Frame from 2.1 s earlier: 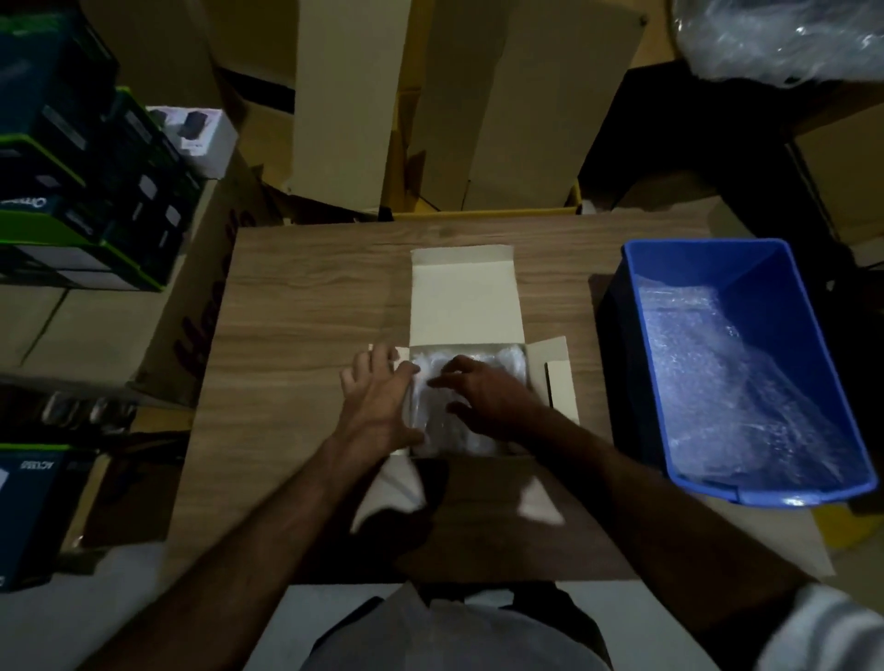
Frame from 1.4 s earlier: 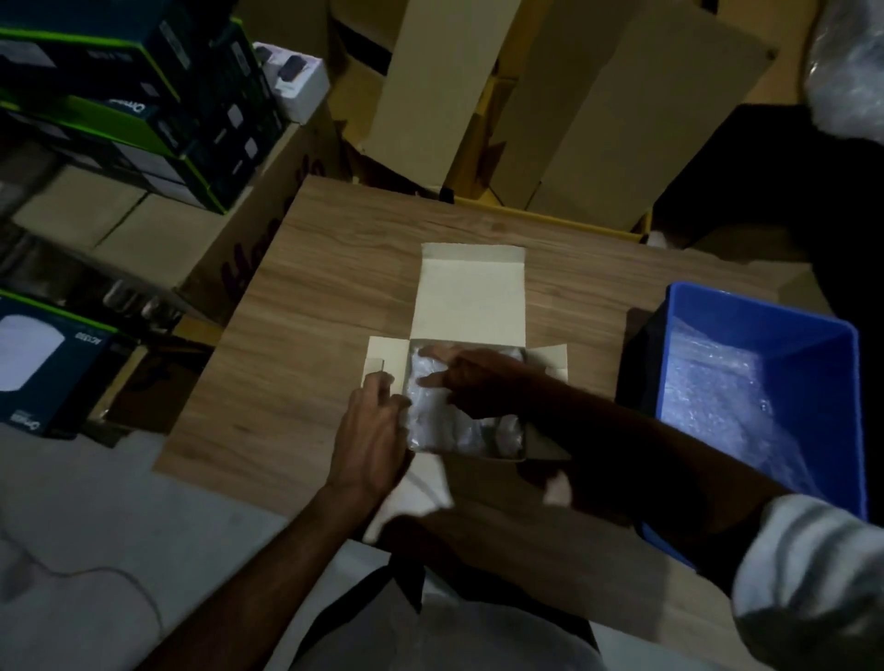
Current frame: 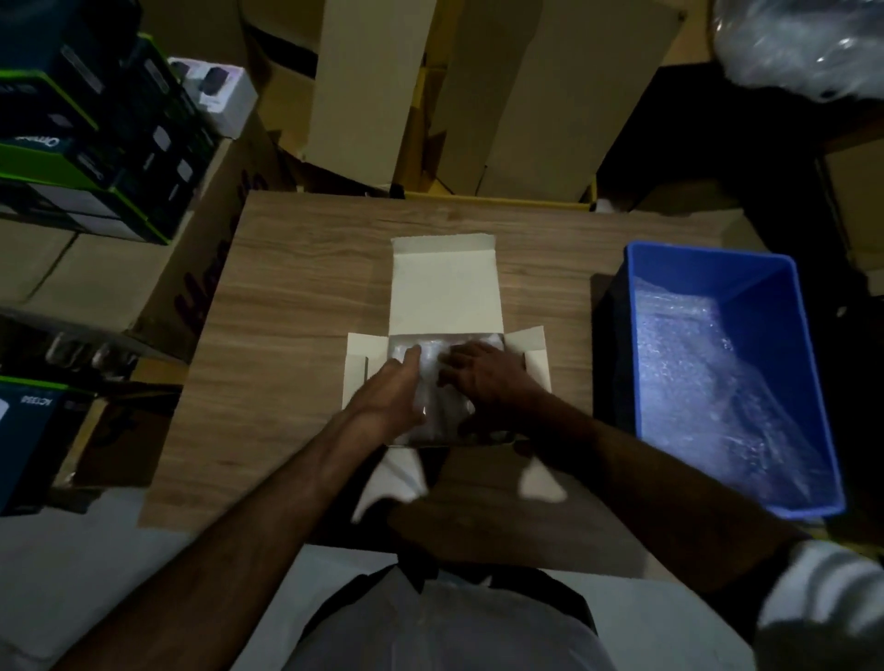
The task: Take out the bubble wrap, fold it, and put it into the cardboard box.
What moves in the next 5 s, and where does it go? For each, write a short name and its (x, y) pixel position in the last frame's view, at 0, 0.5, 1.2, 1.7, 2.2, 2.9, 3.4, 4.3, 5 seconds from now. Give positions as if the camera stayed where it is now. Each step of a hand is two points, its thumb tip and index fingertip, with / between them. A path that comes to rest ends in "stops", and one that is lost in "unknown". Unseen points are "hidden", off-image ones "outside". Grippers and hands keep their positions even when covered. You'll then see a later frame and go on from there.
clear bubble wrap sheet: (431, 392) (442, 379) (438, 384) (441, 387) (436, 388) (439, 387) (457, 388) (439, 380) (439, 380)
clear bubble wrap sheet: (729, 422) (729, 422) (729, 422) (729, 422) (729, 422) (729, 422) (729, 422) (699, 422) (691, 391)
left hand: (427, 416)/(420, 351) (459, 435)/(441, 361) (433, 415)/(429, 345) (438, 438)/(445, 359) (410, 372)/(441, 364) (399, 429)/(434, 352) (447, 401)/(466, 340) (667, 407)/(693, 358) (696, 367)/(717, 314)
right hand: (454, 413)/(436, 373) (476, 417)/(469, 366) (476, 426)/(455, 368) (454, 427)/(445, 385) (461, 426)/(450, 413) (470, 405)/(461, 354) (492, 409)/(496, 344) (725, 416)/(706, 382) (753, 412)/(744, 339)

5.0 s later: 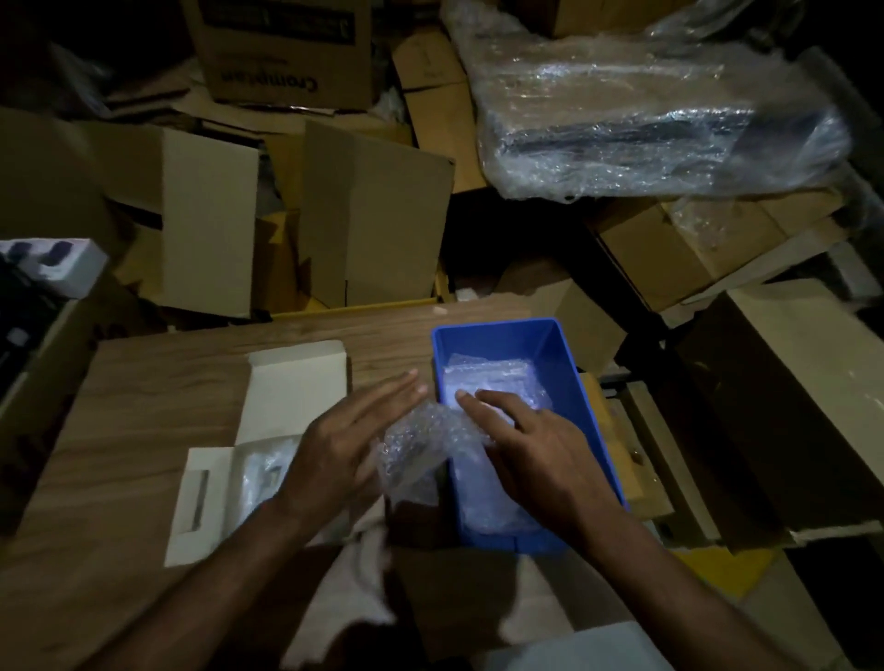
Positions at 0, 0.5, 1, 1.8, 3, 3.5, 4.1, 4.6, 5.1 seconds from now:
clear bubble wrap sheet: (428, 445) (238, 504) (210, 537) (200, 530) (225, 529) (212, 539) (209, 517) (215, 527) (240, 526)
left hand: (408, 426)/(422, 381) (183, 460)/(193, 450) (148, 486)/(175, 495) (135, 545)/(151, 484) (173, 520)/(158, 456) (151, 521)/(198, 479) (138, 504)/(142, 466) (154, 555)/(174, 486) (177, 512)/(173, 519)
right hand: (499, 451)/(468, 394) (274, 471)/(285, 483) (231, 488)/(269, 467) (263, 528)/(279, 473) (233, 511)/(286, 464) (251, 471)/(257, 462) (290, 506)/(301, 490) (275, 531)/(282, 476) (309, 495)/(298, 497)

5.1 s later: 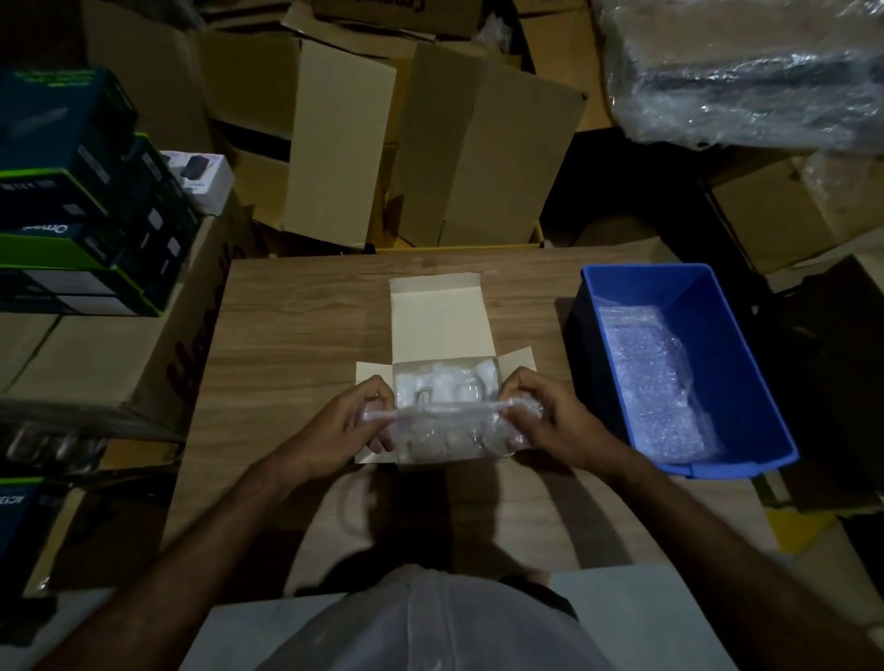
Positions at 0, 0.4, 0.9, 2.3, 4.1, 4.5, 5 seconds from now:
clear bubble wrap sheet: (449, 429) (452, 431) (455, 439) (448, 420) (461, 405) stops
clear bubble wrap sheet: (656, 386) (656, 386) (656, 386) (656, 386) (665, 376) (713, 333) (609, 328)
left hand: (387, 413)/(389, 417) (423, 424)/(403, 426) (416, 445)/(419, 442) (417, 427)/(444, 368) (630, 386)/(637, 331) (695, 335)/(693, 305) (561, 308)/(557, 304)
right hand: (510, 408)/(505, 407) (497, 418)/(496, 426) (497, 434)/(492, 435) (475, 428)/(468, 367) (697, 395)/(677, 369) (740, 360)/(738, 318) (644, 324)/(636, 325)

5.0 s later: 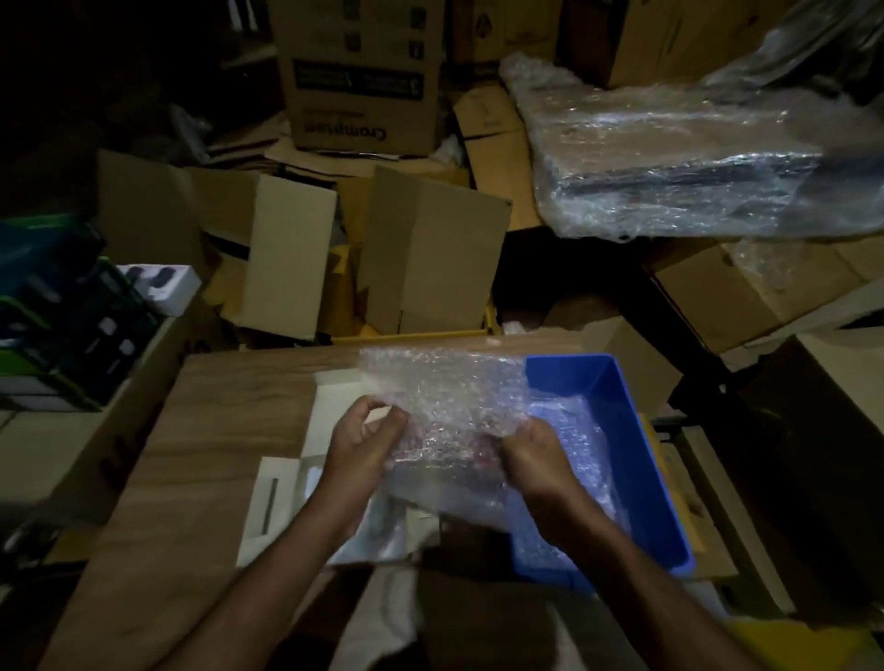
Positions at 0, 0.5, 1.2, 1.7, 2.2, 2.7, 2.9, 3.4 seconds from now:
clear bubble wrap sheet: (447, 432) (355, 526) (319, 491) (319, 514) (325, 545) (327, 534) (332, 542) (334, 545)
left hand: (401, 412)/(403, 408) (338, 524)/(334, 464) (295, 471)/(271, 431) (307, 533)/(306, 499) (295, 541)/(320, 521) (302, 535)/(305, 517) (303, 551)/(310, 540) (307, 556)/(317, 518)
right hand: (480, 427)/(468, 429) (385, 510)/(393, 445) (340, 487)/(383, 429) (340, 525)/(337, 509) (372, 528)/(348, 526) (362, 522)/(355, 508) (376, 554)/(362, 545) (378, 547)/(368, 523)

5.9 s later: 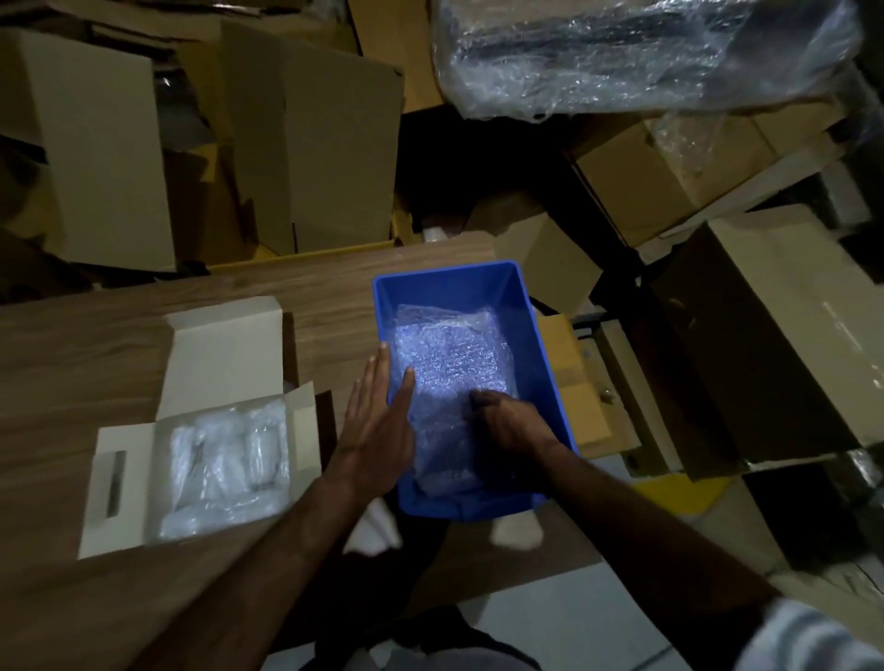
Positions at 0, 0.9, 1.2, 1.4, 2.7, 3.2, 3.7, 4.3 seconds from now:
clear bubble wrap sheet: (454, 394) (471, 420) (415, 434) (327, 418) (148, 576) (90, 546) (32, 526) (63, 477)
left hand: (401, 422)/(406, 366) (437, 413)/(423, 347) (379, 391)/(401, 350) (263, 378)/(294, 356) (139, 546)/(156, 564) (65, 533)/(68, 464) outside/(1, 492) (17, 436)/(17, 404)
right hand: (485, 410)/(473, 393) (493, 411)/(483, 388) (445, 415)/(464, 335) (376, 384)/(369, 362) (179, 487)/(204, 490) (152, 503)/(166, 434) (118, 499)/(148, 487) (125, 461)/(173, 347)

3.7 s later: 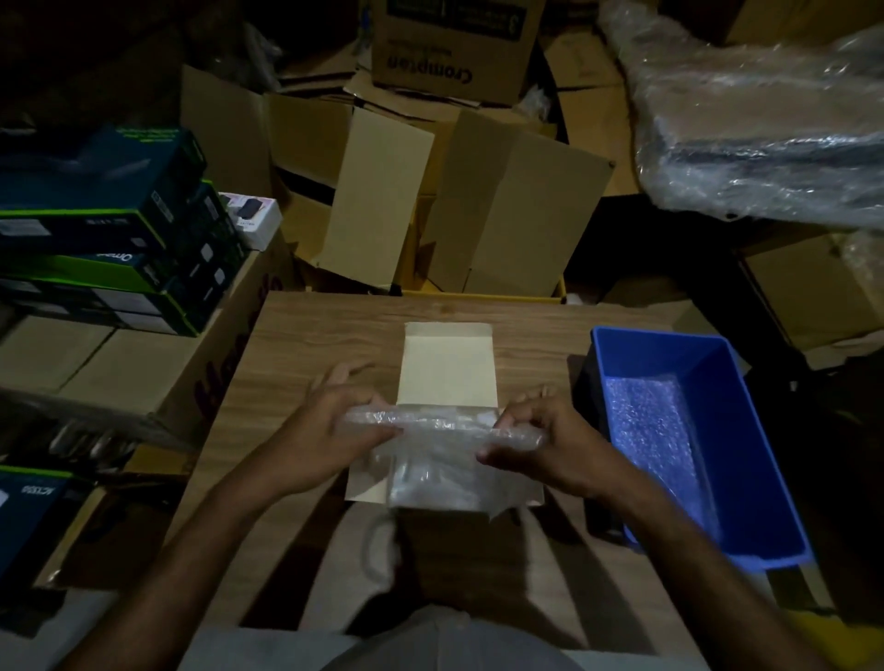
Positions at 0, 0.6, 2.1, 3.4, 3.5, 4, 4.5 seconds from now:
clear bubble wrap sheet: (442, 450) (448, 422) (457, 422) (450, 418) (449, 418) (450, 417) (466, 413)
left hand: (402, 430)/(398, 422) (390, 386)/(400, 362) (411, 434)/(447, 416) (430, 478)/(432, 406) (422, 489)/(433, 405) (423, 453)/(444, 405) (455, 474)/(454, 405)
right hand: (479, 449)/(491, 447) (492, 421)/(536, 346) (489, 445)/(475, 427) (464, 484)/(468, 412) (462, 483)/(466, 407) (458, 494)/(462, 409) (484, 461)/(492, 392)

